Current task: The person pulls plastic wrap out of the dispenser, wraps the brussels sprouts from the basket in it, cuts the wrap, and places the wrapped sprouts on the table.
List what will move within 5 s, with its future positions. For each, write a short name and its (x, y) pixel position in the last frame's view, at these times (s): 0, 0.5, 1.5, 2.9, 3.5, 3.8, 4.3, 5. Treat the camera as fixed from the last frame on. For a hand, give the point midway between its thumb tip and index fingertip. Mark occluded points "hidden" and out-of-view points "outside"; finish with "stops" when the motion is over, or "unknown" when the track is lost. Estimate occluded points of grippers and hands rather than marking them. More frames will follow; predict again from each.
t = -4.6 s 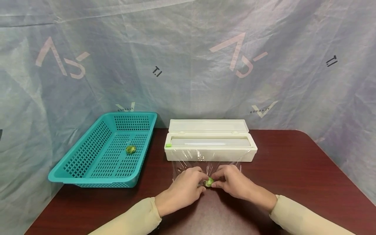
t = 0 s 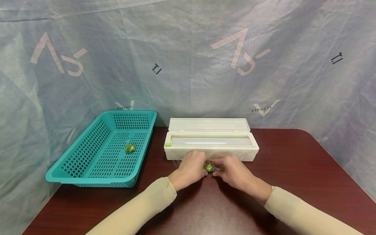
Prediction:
sheet of clear plastic wrap: (210, 161) (210, 162) (210, 162) (210, 163) (198, 166) stops
left hand: (207, 170) (205, 167) (206, 169) (206, 170) (189, 151) (174, 144) (171, 144) (170, 144)
right hand: (212, 171) (212, 170) (211, 171) (216, 169) (204, 154) (187, 148) (171, 143) (167, 144)

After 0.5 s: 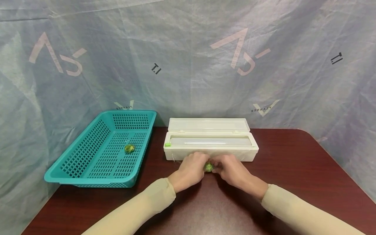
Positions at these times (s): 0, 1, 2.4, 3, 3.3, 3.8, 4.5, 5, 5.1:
sheet of clear plastic wrap: (210, 162) (210, 162) (210, 163) (197, 166) stops
left hand: (205, 167) (205, 169) (206, 170) (189, 151) (174, 144) (170, 144) stops
right hand: (212, 170) (210, 171) (216, 169) (204, 154) (187, 148) (171, 143) stops

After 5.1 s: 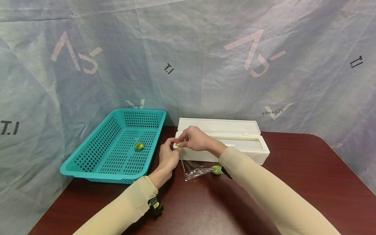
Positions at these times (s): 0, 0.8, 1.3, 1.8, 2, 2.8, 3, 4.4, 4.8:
green slide cutter of the dispenser: (177, 145) (183, 145) (202, 146) (216, 146) (219, 147) (245, 148) (249, 148) (265, 149) (265, 149)
right hand: (178, 145) (184, 145) (201, 146) (216, 147) (219, 147) (246, 149) (250, 149) (268, 149) (266, 156)

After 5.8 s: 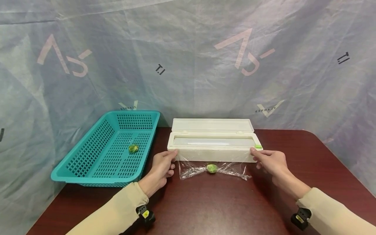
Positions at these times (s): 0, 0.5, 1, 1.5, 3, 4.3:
left hand: (179, 153) (179, 153) (178, 158) (177, 159) (183, 168) (209, 171)
right hand: (252, 153) (252, 154) (255, 158) (256, 162) (251, 170) (216, 172)

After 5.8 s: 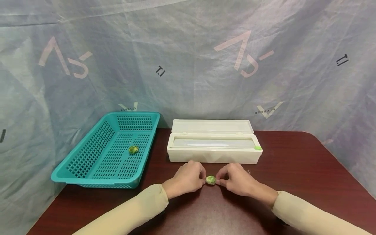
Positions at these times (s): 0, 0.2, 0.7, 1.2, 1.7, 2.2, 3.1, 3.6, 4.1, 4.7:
brussels sprout: (210, 180) (211, 181) (211, 181) (211, 183) (212, 183) (213, 184) (214, 190) (214, 195) stops
sheet of clear plastic wrap: (212, 180) (212, 181) (212, 181) (213, 184) (220, 188) (219, 198) (216, 194) (213, 179) stops
left hand: (204, 183) (205, 184) (205, 184) (206, 181) (212, 182) (214, 182) (216, 185) (212, 193) stops
right hand: (217, 183) (217, 184) (216, 185) (218, 190) (227, 192) (223, 195) (219, 198) (218, 189) (215, 187) (214, 190)

